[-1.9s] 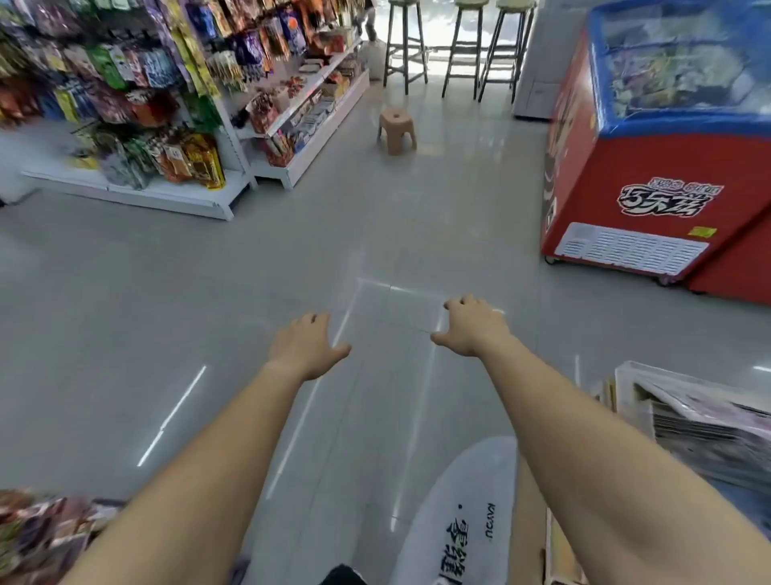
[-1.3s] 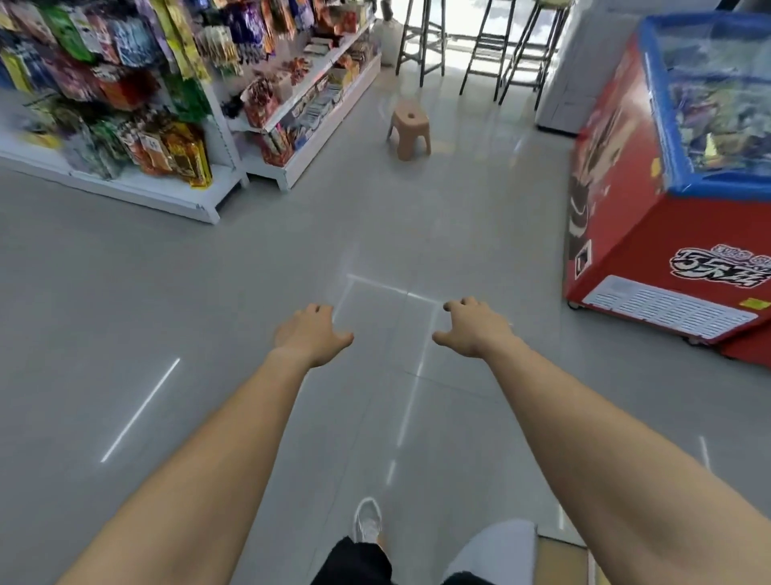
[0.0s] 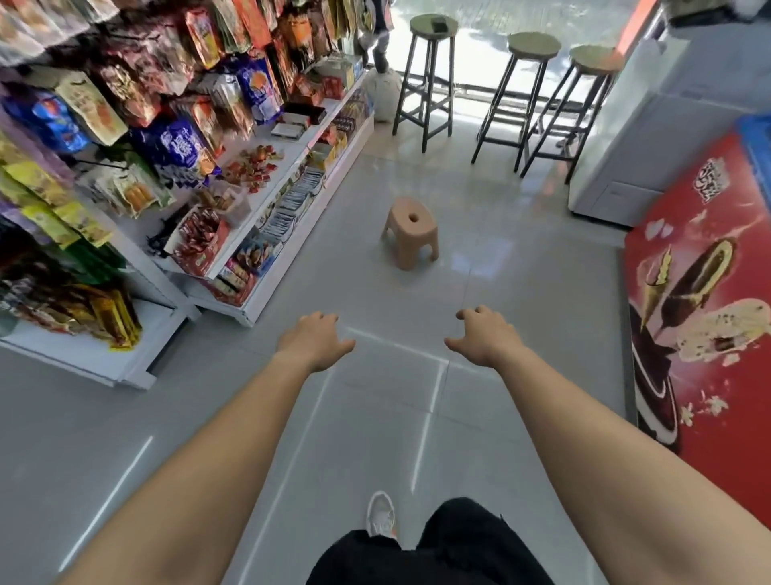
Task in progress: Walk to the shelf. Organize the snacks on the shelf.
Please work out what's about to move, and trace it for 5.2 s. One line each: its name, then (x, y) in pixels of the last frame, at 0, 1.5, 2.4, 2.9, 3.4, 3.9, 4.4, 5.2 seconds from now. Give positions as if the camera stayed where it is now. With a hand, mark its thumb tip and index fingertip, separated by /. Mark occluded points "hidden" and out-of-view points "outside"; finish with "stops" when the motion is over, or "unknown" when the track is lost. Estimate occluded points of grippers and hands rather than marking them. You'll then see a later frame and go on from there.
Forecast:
orange and white wafer bar: hidden hidden hidden hidden (282, 156) (282, 156) (285, 156) (264, 153)
left hand: (352, 340)/(333, 316) (314, 59)/(305, 66) (294, 63)/(283, 75) (291, 118)/(281, 126) (285, 163)/(271, 165) (285, 162)/(273, 159) (268, 166)/(263, 161) (259, 160)/(250, 157)
right hand: (446, 338)/(461, 315) (348, 51)/(355, 50) (306, 51)/(307, 55) (300, 105)/(293, 109) (292, 150)/(285, 150) (290, 152)/(281, 150) (288, 158)/(282, 154) (265, 149)/(259, 150)

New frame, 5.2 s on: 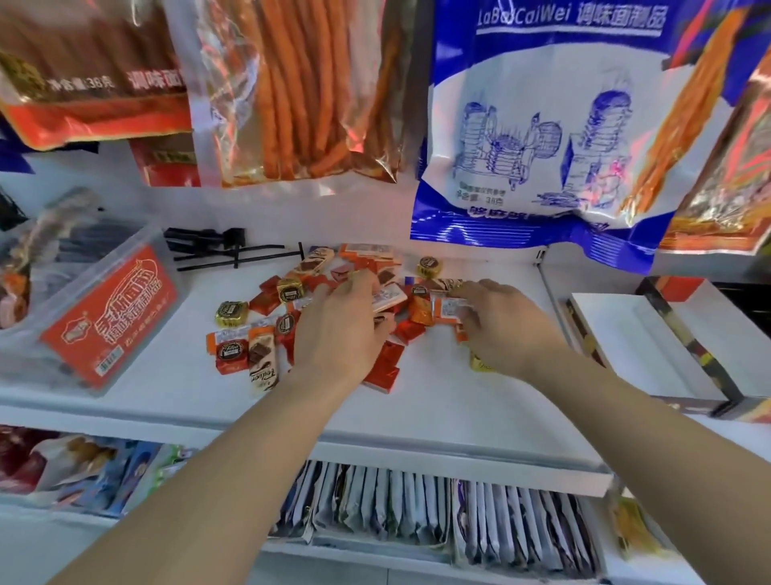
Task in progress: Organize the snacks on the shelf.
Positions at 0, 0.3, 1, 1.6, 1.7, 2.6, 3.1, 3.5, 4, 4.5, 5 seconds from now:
bunch of small wafer bars: (387, 298) (380, 293) (363, 269) (368, 355) (373, 364) (309, 329) (236, 334) (267, 328) (268, 329) (270, 325) (267, 320)
orange and white wafer bar: (452, 310) (452, 312) (452, 316) (446, 356) (462, 366) (335, 338) (257, 327) (280, 332) (279, 334) (280, 330) (277, 323)
blue-tipped wafer bars: hidden (448, 282) (448, 282) (448, 282) (448, 282) (430, 278) (418, 251) (381, 264) (394, 280) (408, 284) (397, 277)
left hand: (393, 312)/(375, 279) (385, 309)/(374, 277) (355, 270)/(359, 244) (378, 350)/(395, 358) (386, 358)/(402, 367) (331, 335)/(320, 328) (247, 329)/(237, 330) (270, 337)/(253, 293) (271, 341)/(253, 292) (275, 335)/(257, 294) (271, 328)/(255, 298)
right hand: (462, 304)/(454, 291) (442, 310)/(447, 295) (430, 324)/(435, 300) (429, 357)/(431, 331) (438, 369)/(440, 343) (450, 278)/(434, 268) (425, 256)/(429, 263) (389, 275)/(393, 277) (399, 299)/(400, 289) (406, 302)/(411, 280) (386, 285)/(403, 274)

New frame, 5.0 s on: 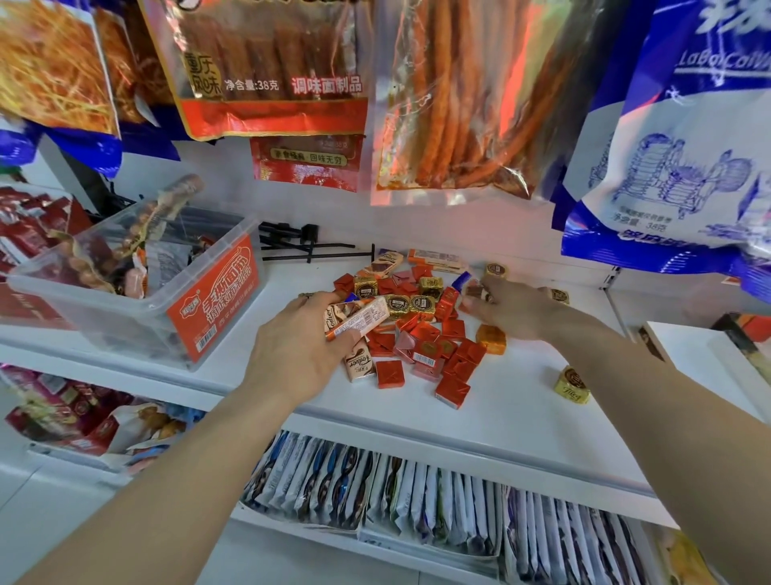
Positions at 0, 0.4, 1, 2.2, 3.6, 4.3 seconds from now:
bunch of small wafer bars: (353, 316) (335, 280) (342, 269) outside outside outside
orange and white wafer bar: (360, 320) (345, 277) (351, 268) outside hidden hidden
blue-tipped wafer bars: (471, 287) (442, 243) (439, 260) outside outside outside
left hand: (356, 324)/(341, 294) (343, 285)/(321, 263) (349, 278)/(333, 253) outside outside (401, 401)/(376, 329)
right hand: (461, 294)/(472, 285) (436, 249)/(441, 241) (437, 272)/(443, 244) outside outside (468, 382)/(472, 345)

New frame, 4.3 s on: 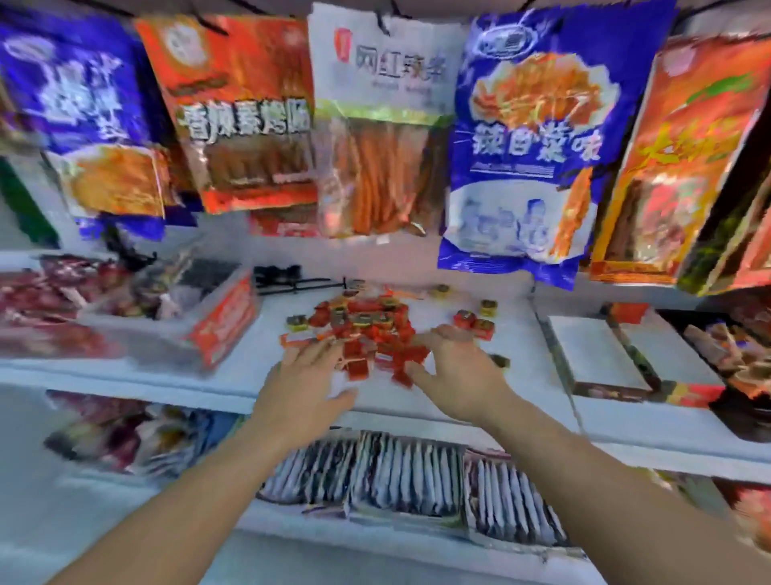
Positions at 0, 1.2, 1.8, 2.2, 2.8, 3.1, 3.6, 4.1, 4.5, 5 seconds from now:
bunch of cream-wrapped wafer bars: hidden (298, 339) (299, 339) (324, 350) (326, 347) (313, 335) (334, 313) (370, 283) (362, 295) (359, 297)
bunch of orange-tipped wafer bars: hidden (368, 329) (366, 334) (362, 318) (350, 325) (353, 321) (407, 296) (409, 270) (401, 290) (425, 289)
left hand: (360, 382)/(343, 335) (303, 348)/(293, 326) (296, 336)/(296, 325) (323, 346)/(328, 339) (338, 356)/(325, 336) (323, 346)/(313, 325) (352, 318)/(327, 307) (370, 280)/(350, 274) (364, 296)/(356, 287) (359, 303)/(356, 290)
right hand: (406, 364)/(412, 341) (373, 338)/(381, 325) (361, 332)/(358, 326) (355, 314)/(351, 309) (343, 326)/(339, 309) (342, 326)/(350, 311) (406, 296)/(401, 282) (406, 268)/(404, 261) (398, 288)/(392, 278) (417, 293)/(417, 277)

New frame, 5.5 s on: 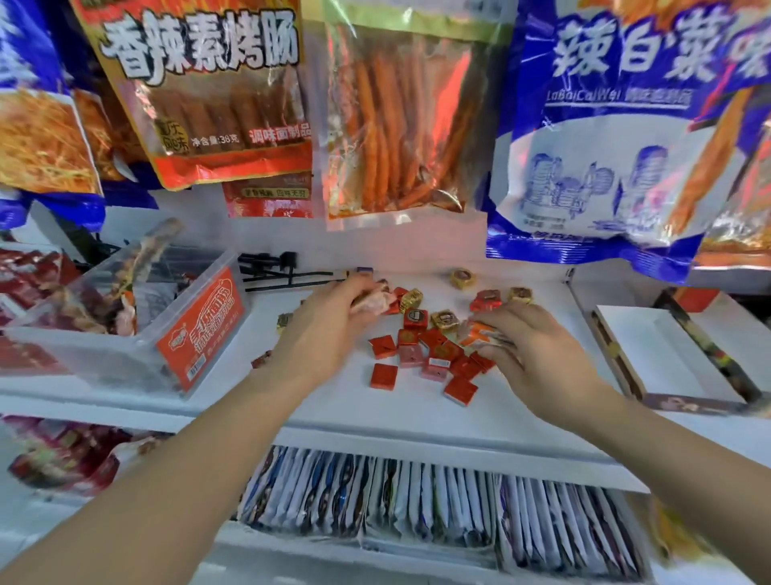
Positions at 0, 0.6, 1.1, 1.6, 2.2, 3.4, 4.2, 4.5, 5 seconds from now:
bunch of cream-wrapped wafer bars: (372, 300) (287, 326) (293, 322) (295, 323) (295, 317) (353, 294) (361, 340) (547, 362) outside
bunch of orange-tipped wafer bars: (485, 335) (354, 271) (366, 264) (349, 288) (350, 297) (384, 313) (459, 297) outside outside
left hand: (370, 313)/(376, 286) (281, 337)/(276, 317) (281, 329)/(271, 310) (283, 329)/(271, 310) (282, 324)/(271, 304) (345, 298)/(338, 283) (366, 345)/(360, 332) (599, 372)/(587, 360) outside
right hand: (483, 349)/(476, 323) (352, 270)/(360, 259) (370, 261)/(375, 258) (353, 293)/(350, 275) (350, 301)/(363, 282) (386, 332)/(385, 308) (432, 311)/(440, 280) (733, 401)/(766, 381) outside

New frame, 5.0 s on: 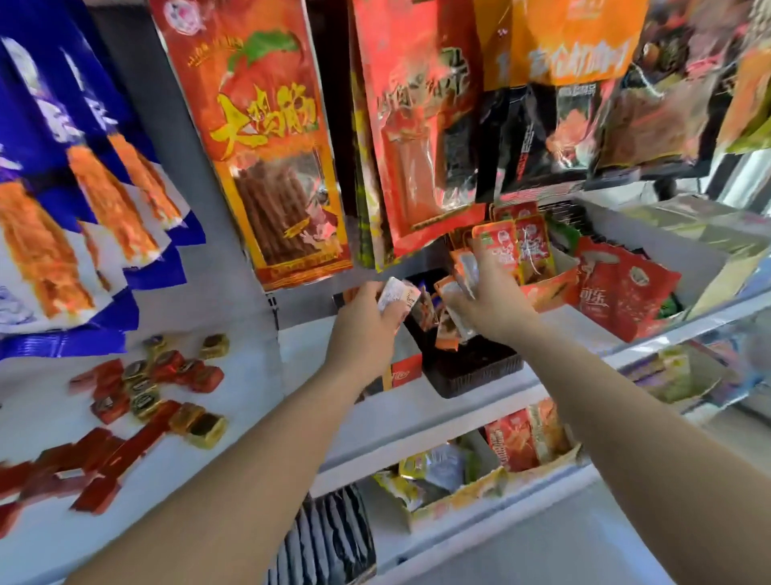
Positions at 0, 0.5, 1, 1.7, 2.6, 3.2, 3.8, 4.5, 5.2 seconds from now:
bunch of cream-wrapped wafer bars: (399, 296) (427, 284) (425, 298) (432, 300) stops
bunch of orange-tipped wafer bars: (459, 289) (450, 311) (452, 318) (455, 308) (468, 327) stops
handful of gold and orange chocolates: hidden hidden hidden hidden (223, 410) (223, 410) (239, 387) (212, 344) (228, 368)
handful of gold and red chocolates: hidden hidden hidden hidden (143, 404) (143, 404) (143, 404) (127, 414) (159, 374)
left hand: (397, 296)/(390, 285) (426, 279)/(421, 298) (434, 276)/(413, 285) (427, 314)/(439, 305) (78, 558)/(75, 488) (41, 545)/(71, 484) (105, 462)/(100, 436) (136, 421)/(129, 399) (153, 395)/(144, 364)
right hand: (442, 292)/(471, 242) (442, 306)/(460, 276) (465, 308)/(466, 284) (462, 297)/(458, 288) (188, 482)/(199, 430) (174, 424)/(172, 394) (189, 409)/(187, 386) (169, 364)/(165, 339) (178, 400)/(174, 366)

